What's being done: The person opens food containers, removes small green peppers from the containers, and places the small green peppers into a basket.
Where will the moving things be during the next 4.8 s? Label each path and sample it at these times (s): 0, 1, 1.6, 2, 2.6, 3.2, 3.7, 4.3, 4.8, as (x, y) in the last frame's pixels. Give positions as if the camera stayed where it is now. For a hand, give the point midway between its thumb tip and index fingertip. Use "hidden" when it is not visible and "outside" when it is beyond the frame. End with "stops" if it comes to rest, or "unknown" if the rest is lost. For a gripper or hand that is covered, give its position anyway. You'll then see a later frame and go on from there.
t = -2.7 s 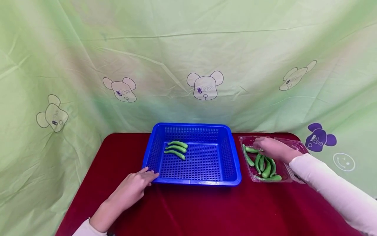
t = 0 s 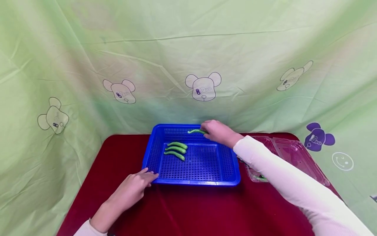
small green pepper: (198, 131) (168, 153) (168, 156) (170, 156) (173, 152) stops
small green pepper: (261, 163) (261, 163) (261, 163) (261, 163) (261, 163) (261, 163) (259, 163) (256, 154) (247, 133)
right hand: (207, 135) (178, 156) (176, 157) (177, 158) (234, 138) (267, 154) (263, 160) (263, 156) (255, 135)

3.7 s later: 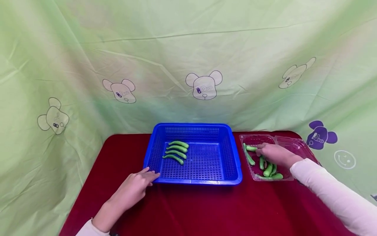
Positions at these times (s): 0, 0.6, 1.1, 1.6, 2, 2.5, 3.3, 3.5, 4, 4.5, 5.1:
small green pepper: (262, 162) (258, 153) (249, 132) (219, 126) (196, 130) (174, 146) (170, 159) (169, 160) (174, 162) stops
right hand: (265, 159) (265, 155) (257, 134) (228, 130) (204, 134) (185, 148) (178, 163) (178, 164) (182, 161) (223, 131) (266, 147)

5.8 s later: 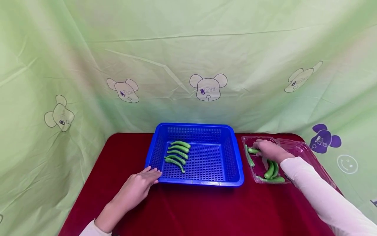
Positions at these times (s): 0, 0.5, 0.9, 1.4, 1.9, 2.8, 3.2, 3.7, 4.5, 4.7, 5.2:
small green pepper: (254, 151) (255, 147) (255, 136) (238, 126) (213, 128) (195, 142) (195, 146) (195, 148) (200, 149) stops
right hand: (260, 155) (260, 150) (260, 140) (243, 129) (218, 131) (203, 144) (203, 146) (204, 150) (223, 134) (246, 132) (256, 158)

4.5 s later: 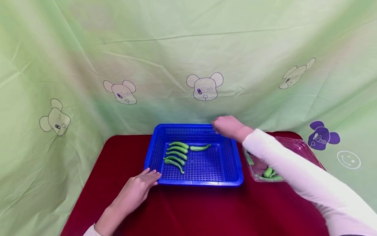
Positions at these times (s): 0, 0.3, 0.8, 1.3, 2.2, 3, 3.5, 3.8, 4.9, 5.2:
small green pepper: (249, 158) (249, 158) (249, 158) (249, 156) (252, 139) (214, 131) (199, 138) (194, 146) (197, 151) (201, 151)
right hand: (221, 132) (244, 130) (255, 156) (254, 159) (258, 143) (221, 132) (210, 137) (202, 145) (205, 149) (211, 131)

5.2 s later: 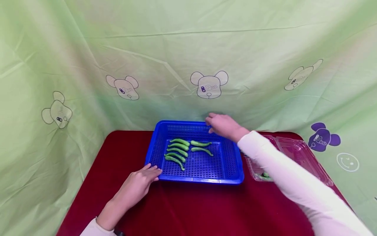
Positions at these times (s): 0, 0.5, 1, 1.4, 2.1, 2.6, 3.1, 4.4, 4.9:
small green pepper: (270, 169) (270, 169) (267, 169) (263, 169) (255, 146) (239, 133) (216, 133) (197, 157) (201, 158)
right hand: (213, 130) (266, 139) (274, 169) (271, 171) (261, 151) (247, 136) (223, 136) (206, 161) (211, 151)

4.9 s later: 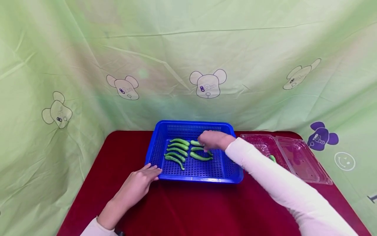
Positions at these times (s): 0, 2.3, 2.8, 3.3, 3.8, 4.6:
small green pepper: hidden (253, 142) (228, 133) (204, 135) (194, 152) (195, 163)
right hand: (211, 151) (261, 146) (235, 136) (212, 139) (203, 153) (203, 167)

